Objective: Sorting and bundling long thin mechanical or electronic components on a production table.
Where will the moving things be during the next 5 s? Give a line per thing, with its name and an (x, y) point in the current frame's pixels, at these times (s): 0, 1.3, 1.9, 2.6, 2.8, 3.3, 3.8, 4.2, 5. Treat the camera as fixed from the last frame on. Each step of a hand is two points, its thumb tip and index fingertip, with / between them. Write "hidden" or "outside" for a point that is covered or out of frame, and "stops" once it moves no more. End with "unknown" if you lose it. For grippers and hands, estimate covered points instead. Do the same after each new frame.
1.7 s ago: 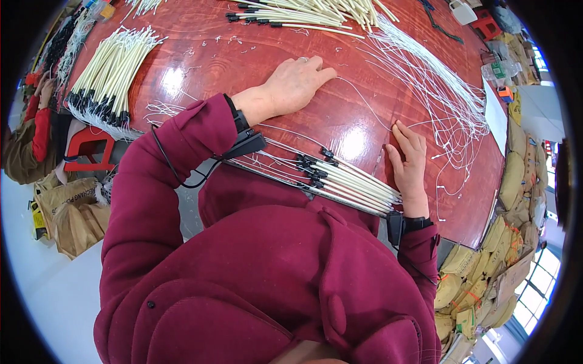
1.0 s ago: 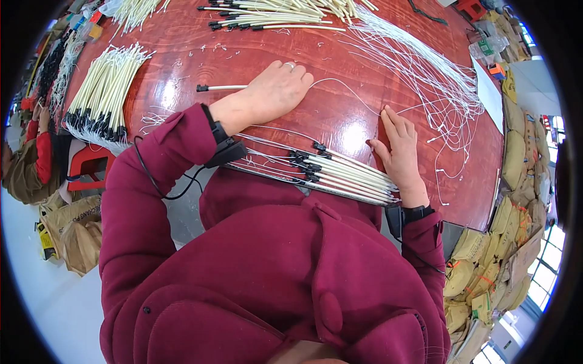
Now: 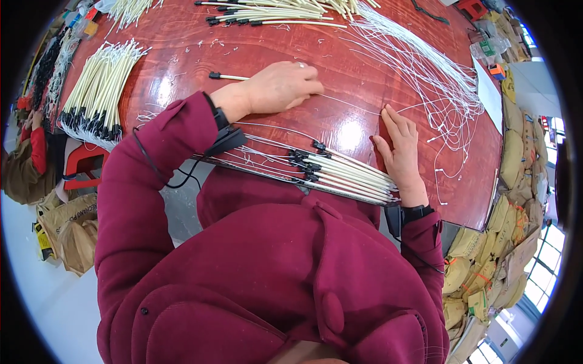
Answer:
cream tube with black tip: (244, 79) (319, 96) (326, 94) (334, 101) (360, 102) (363, 149) (361, 164) stops
thin white cord: (357, 106) (297, 75) (291, 57) (285, 68) (275, 57) (254, 77) (238, 96) stops
left hand: (306, 92)/(317, 88) (293, 78)/(277, 78) (296, 70)/(288, 68) (287, 49)/(283, 58) (226, 27)/(225, 37) (186, 18)/(185, 27) outside unknown

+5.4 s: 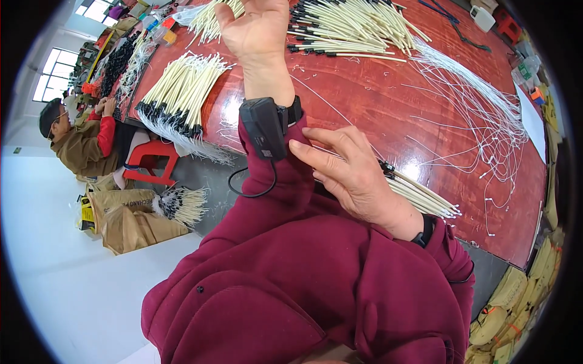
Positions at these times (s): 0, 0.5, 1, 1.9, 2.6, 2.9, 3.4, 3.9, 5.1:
left hand: outside outside (230, 2)/outside outside outside/(322, 11) (340, 2)/(336, 13) (349, 12)/(336, 18) (360, 20)/(349, 23) (341, 5)/(345, 21)
right hand: (318, 173)/(295, 145) (313, 172)/(285, 144) (307, 168)/(276, 143) (322, 170)/(325, 115) (354, 149)/(341, 121) (350, 150)/(334, 132) (345, 166)/(338, 132) (325, 170)/(324, 121) (306, 182)/(294, 138)

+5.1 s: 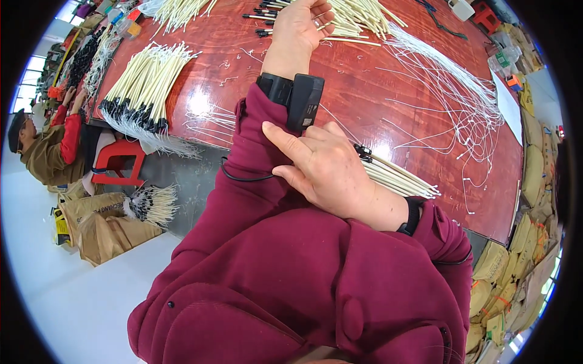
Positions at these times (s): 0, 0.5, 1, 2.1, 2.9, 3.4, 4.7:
left hand: outside/(319, 3) outside/(311, 2) outside/(309, 3) (349, 11)/(355, 22) (443, 132)/(438, 165) (377, 40)/(392, 55) (404, 66)/(411, 78)
right hand: (281, 171)/(266, 124) (283, 179)/(265, 135) (286, 168)/(282, 109) (457, 36)/(418, 20) (478, 72)/(437, 41) (472, 75)/(431, 48) (470, 77)/(441, 42)

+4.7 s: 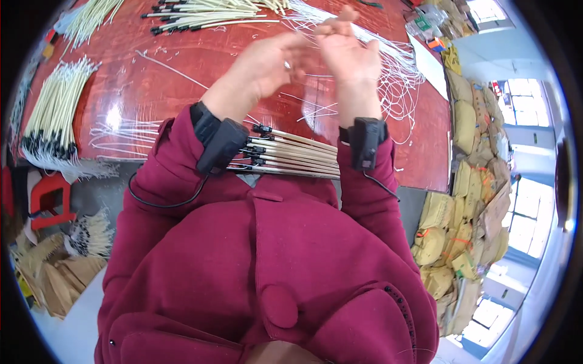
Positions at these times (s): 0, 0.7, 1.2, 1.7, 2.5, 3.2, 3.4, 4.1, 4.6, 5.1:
thin white cord: hidden hidden hidden hidden hidden hidden hidden (318, 75) (303, 37) (312, 64)
left hand: (300, 36)/(309, 46) (371, 168)/(367, 146) (340, 126)/(339, 119) (232, 12)/(241, 13) (261, 17)/(266, 21) (247, 17)/(254, 19) (247, 18)/(253, 22) (305, 53)/(298, 55) (279, 5)/(283, 9) (291, 7)/(297, 12)
right hand: (380, 38)/(344, 6) (406, 41)/(370, 1) (393, 38)/(351, 12) (382, 39)/(339, 23) (375, 47)/(342, 37) (373, 83)/(352, 74) (378, 90)/(360, 81) (360, 108)/(350, 101) (357, 108)/(348, 102) (350, 109)/(343, 103)

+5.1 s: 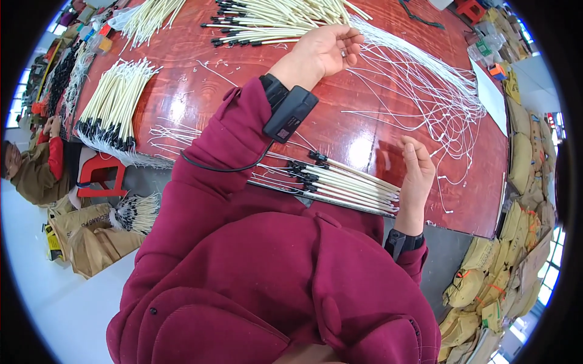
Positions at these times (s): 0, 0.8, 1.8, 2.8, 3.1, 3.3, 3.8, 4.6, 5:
thin white cord: (372, 91) (388, 115) (364, 108) (378, 103) (378, 99) (372, 100) (383, 108) (387, 98) (392, 104)
left hand: (349, 28)/(357, 33) (361, 107)/(357, 104) (374, 67)/(374, 66) (374, 77)/(375, 78) (387, 83)/(387, 85) (380, 80)/(382, 81) (382, 109)/(376, 110) (380, 88)/(384, 87) (385, 103)/(383, 101)
right hand: (407, 143)/(401, 135) (398, 135)/(397, 126) (364, 130)/(367, 132) (388, 119)/(393, 113) (379, 104)/(380, 103) (375, 105)/(371, 112) (382, 110)/(376, 118) (395, 110)/(385, 111) (391, 109)/(382, 110)

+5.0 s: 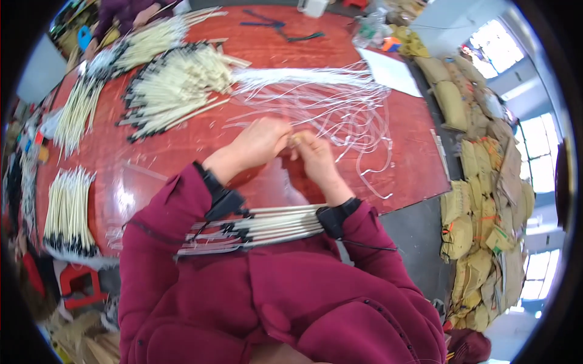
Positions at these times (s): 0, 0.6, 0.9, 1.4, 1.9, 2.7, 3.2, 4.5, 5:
thin white cord: (291, 135) (284, 139) (282, 141) (282, 144) (279, 147) (285, 137) (293, 139) (276, 139) (289, 144)
left hand: (284, 138)/(282, 137) (277, 140)/(277, 139) (275, 143)/(276, 139) (272, 145)/(277, 143) (268, 147)/(271, 146) (280, 137)/(278, 134) (287, 143)/(285, 143) (264, 98)/(263, 88) (276, 147)/(275, 138)
right hand: (293, 139)/(286, 144) (285, 145)/(281, 147) (287, 146)/(283, 146) (282, 154)/(281, 151) (284, 155)/(283, 154) (289, 140)/(290, 135) (299, 137)/(293, 136) (295, 145)/(288, 147) (300, 143)/(291, 135)

